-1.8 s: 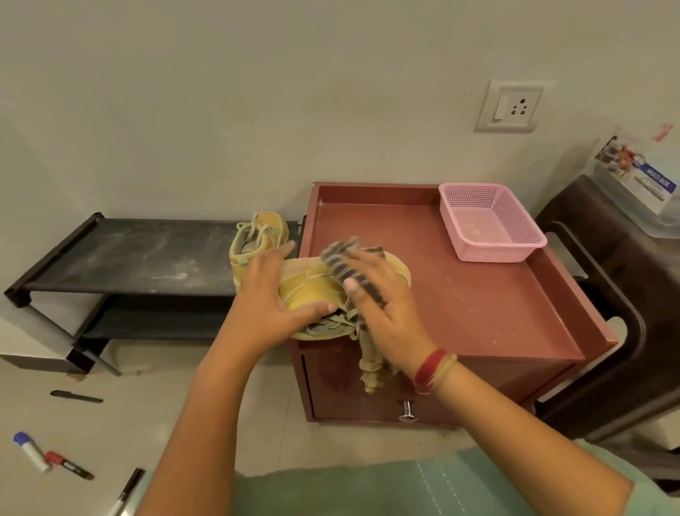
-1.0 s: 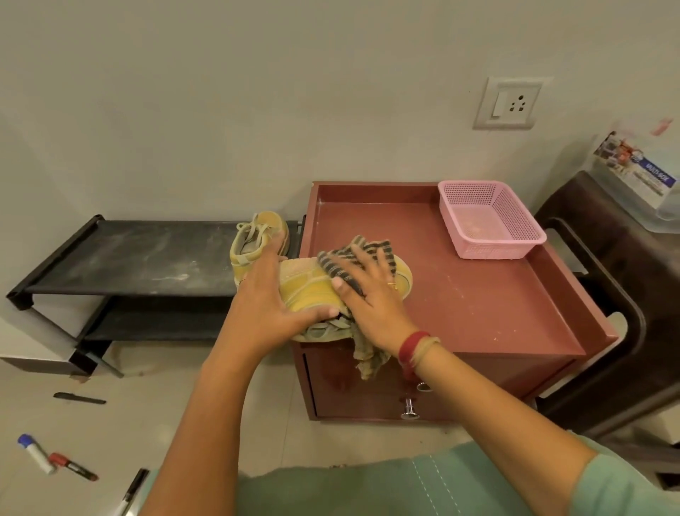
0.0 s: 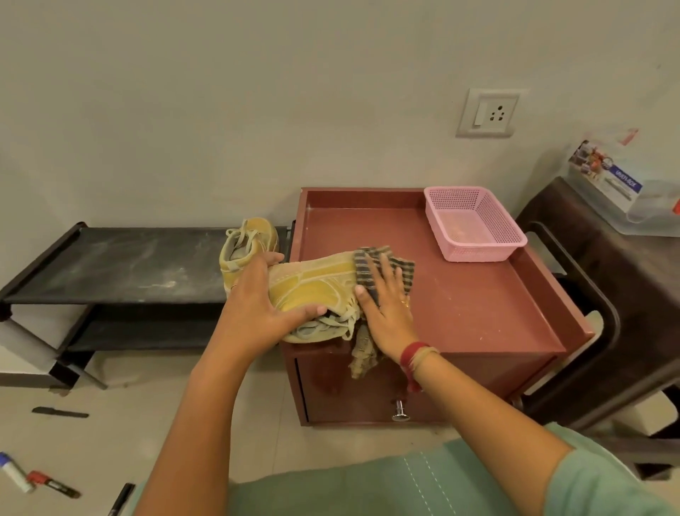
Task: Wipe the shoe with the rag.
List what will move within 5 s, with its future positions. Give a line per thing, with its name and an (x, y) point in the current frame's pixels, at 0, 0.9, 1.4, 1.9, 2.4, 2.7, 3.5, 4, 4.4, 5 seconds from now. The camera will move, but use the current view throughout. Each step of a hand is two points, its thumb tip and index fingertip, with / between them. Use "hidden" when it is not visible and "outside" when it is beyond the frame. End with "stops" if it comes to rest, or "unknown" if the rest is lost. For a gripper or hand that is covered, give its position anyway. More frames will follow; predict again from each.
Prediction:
yellow sneaker: (324, 289) (329, 290) (329, 289) (332, 291) (329, 277) (383, 258) (370, 279) (356, 267) (341, 274) (331, 266)
striped rag: (380, 287) (383, 307) (403, 320) (401, 305) (419, 268) (456, 239) (392, 239) (381, 241) (364, 246) (364, 246)
left hand: (326, 309)/(285, 251) (329, 309)/(286, 251) (331, 313)/(290, 256) (328, 314)/(283, 254) (334, 304)/(264, 226) (419, 293)/(364, 196) (405, 287)/(361, 213) (389, 277)/(337, 212) (374, 287)/(320, 223) (357, 288)/(308, 228)
right hand: (354, 282)/(364, 252) (372, 273)/(365, 273) (410, 263)/(401, 279) (382, 279)/(384, 262) (439, 234)/(424, 230) (467, 215)/(456, 192) (392, 258)/(371, 229) (382, 237)/(364, 216) (368, 252)/(349, 227) (359, 242)/(341, 217)

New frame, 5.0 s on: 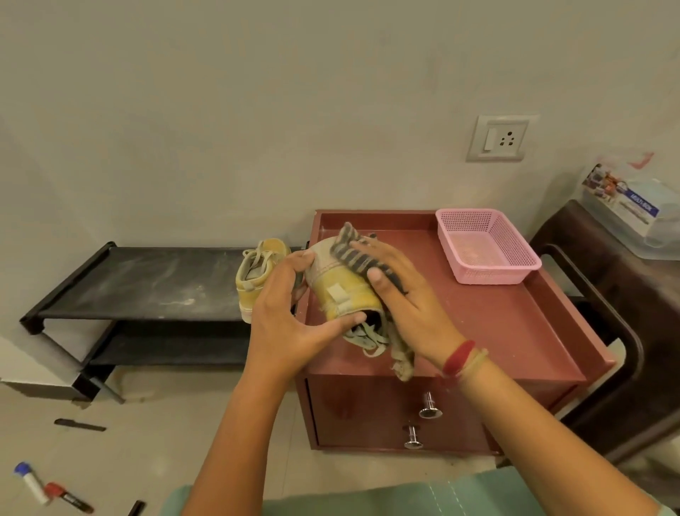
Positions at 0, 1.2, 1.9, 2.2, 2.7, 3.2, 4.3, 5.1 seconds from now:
yellow sneaker: (340, 289) (308, 318) (320, 313) (317, 334) (319, 334) (332, 320) (343, 315) (355, 317)
striped rag: (372, 271) (336, 290) (370, 298) (346, 301) (349, 301) (376, 298) (389, 314) (387, 304)
left hand: (364, 311)/(319, 253) (340, 333)/(302, 262) (339, 343)/(299, 269) (331, 360)/(316, 284) (329, 362)/(311, 283) (326, 349)/(313, 283) (362, 352)/(334, 295) (362, 347)/(347, 305)
right hand: (367, 268)/(349, 243) (330, 301)/(315, 274) (364, 275)/(359, 264) (334, 322)/(321, 294) (335, 320)/(325, 292) (355, 299)/(353, 274) (377, 287)/(379, 264) (368, 295)/(365, 270)

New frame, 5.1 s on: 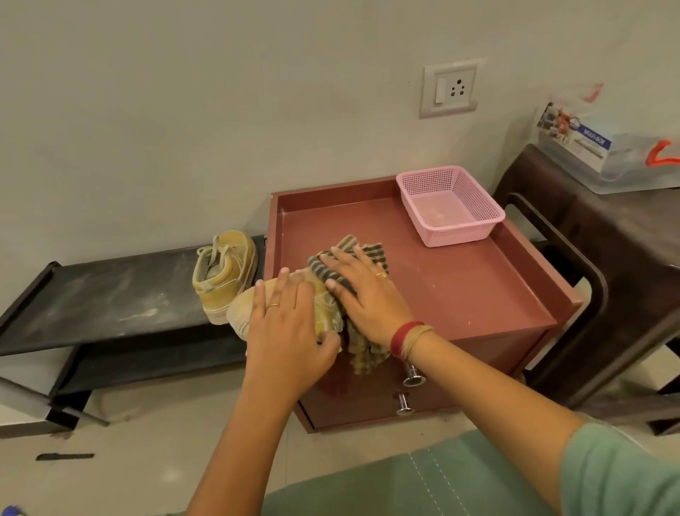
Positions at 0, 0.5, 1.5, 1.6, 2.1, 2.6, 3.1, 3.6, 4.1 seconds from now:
yellow sneaker: (319, 301) (314, 286) (309, 291) (308, 289) (305, 296) (289, 301) (294, 301) (306, 298) (267, 322)
striped rag: (351, 282) (356, 281) (375, 303) (379, 296) (381, 303) (378, 274) (387, 307) (366, 257) (281, 292)
left hand: (329, 332)/(310, 290) (349, 322)/(313, 261) (363, 340)/(332, 256) (363, 341)/(332, 256) (376, 334)/(342, 249) (371, 335)/(340, 249) (357, 334)/(347, 252) (295, 350)/(246, 283) (284, 342)/(237, 267)
right hand: (329, 276)/(324, 250) (341, 272)/(335, 248) (368, 260)/(368, 242) (360, 267)/(359, 243) (377, 255)/(373, 251) (351, 273)/(347, 250) (374, 264)/(370, 249) (364, 232)/(356, 219) (250, 316)/(233, 285)

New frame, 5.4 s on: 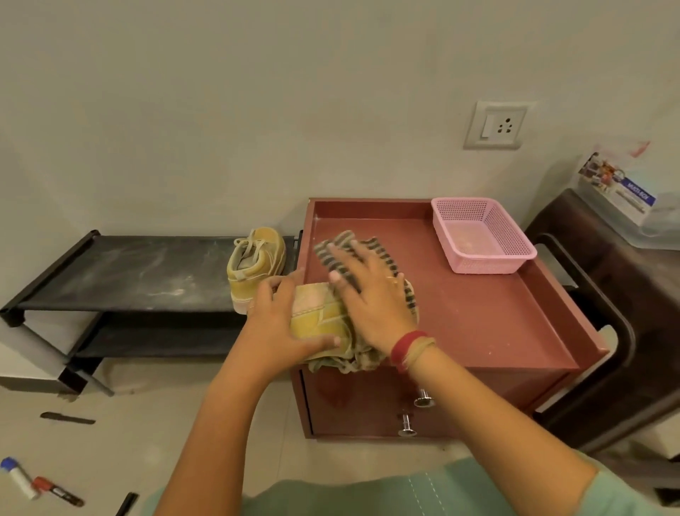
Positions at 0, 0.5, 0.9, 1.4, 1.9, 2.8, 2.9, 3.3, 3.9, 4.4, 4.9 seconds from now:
yellow sneaker: (327, 316) (326, 314) (337, 304) (340, 298) (338, 300) (330, 297) (341, 293) (352, 289) (368, 246) (377, 248) (379, 262)
striped rag: (356, 266) (366, 280) (397, 286) (405, 302) (384, 288) (373, 277) (394, 282) (437, 295) (404, 294) (404, 310) (443, 253)
left hand: (339, 338)/(302, 264) (318, 351)/(301, 270) (322, 343)/(297, 266) (318, 338)/(293, 265) (318, 336)/(293, 265) (330, 329)/(300, 268) (334, 326)/(302, 264) (327, 318)/(291, 252) (334, 259)/(325, 205) (397, 232)/(351, 238) (402, 304)/(361, 224)
right hand: (332, 270)/(329, 242) (325, 282)/(321, 256) (396, 253)/(400, 237) (401, 260)/(393, 263) (379, 270)/(383, 255) (349, 287)/(352, 255) (378, 282)/(384, 253) (447, 263)/(438, 265) (424, 267)/(411, 247) (423, 287)/(406, 267) (453, 257)/(447, 214)

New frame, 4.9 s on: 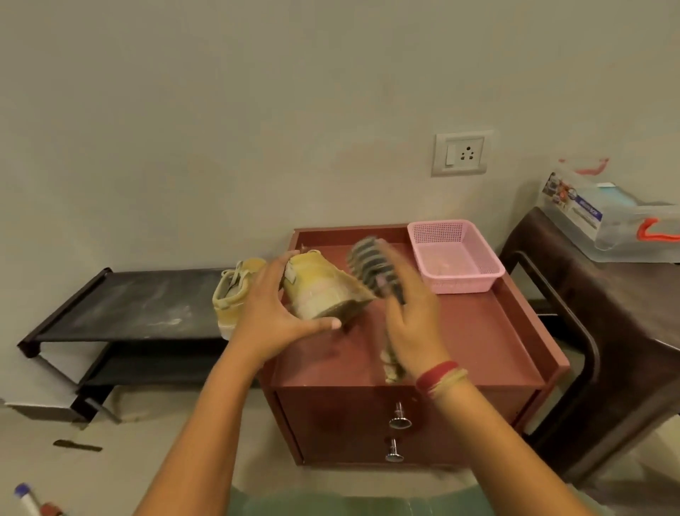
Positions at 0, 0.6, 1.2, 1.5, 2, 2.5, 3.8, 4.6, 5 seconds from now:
yellow sneaker: (322, 287) (284, 279) (286, 284) (295, 284) (296, 285) (261, 299) (265, 311) (276, 315) (283, 318)
striped rag: (377, 277) (318, 285) (319, 291) (335, 318) (340, 317) (289, 301) (300, 317) (328, 316) (343, 330)
left hand: (343, 324)/(307, 254) (321, 305)/(284, 249) (309, 318)/(291, 261) (315, 312)/(291, 258) (314, 313)/(290, 260) (285, 325)/(257, 261) (283, 335)/(260, 282) (284, 337)/(255, 284) (283, 339)/(255, 286)
right hand: (387, 280)/(378, 241) (336, 306)/(301, 282) (335, 310)/(298, 289) (342, 304)/(307, 279) (339, 298)/(313, 274) (289, 315)/(265, 291) (298, 340)/(268, 322) (312, 328)/(285, 311) (344, 312)/(317, 293)

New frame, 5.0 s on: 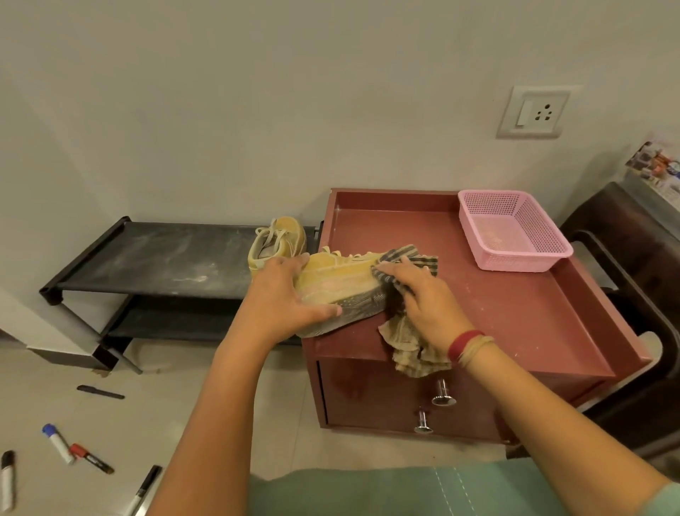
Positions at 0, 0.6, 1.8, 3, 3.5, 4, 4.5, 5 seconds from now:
yellow sneaker: (340, 285) (341, 282) (342, 282) (359, 285) (361, 283) (343, 275) (341, 281) (333, 278)
striped rag: (404, 303) (412, 282) (389, 294) (414, 297) (422, 299) (407, 270) (417, 285) (401, 273)
left hand: (342, 309)/(307, 247) (359, 301)/(323, 247) (362, 303)/(331, 253) (385, 304)/(355, 250) (385, 310)/(356, 252) (357, 301)/(332, 243) (346, 307)/(328, 258) (340, 306)/(324, 251)
right hand: (405, 283)/(376, 261) (398, 292)/(367, 272) (389, 300)/(376, 263) (405, 315)/(398, 281) (416, 307)/(406, 275) (405, 289)/(389, 244) (410, 280)/(397, 256) (397, 294)/(380, 256)

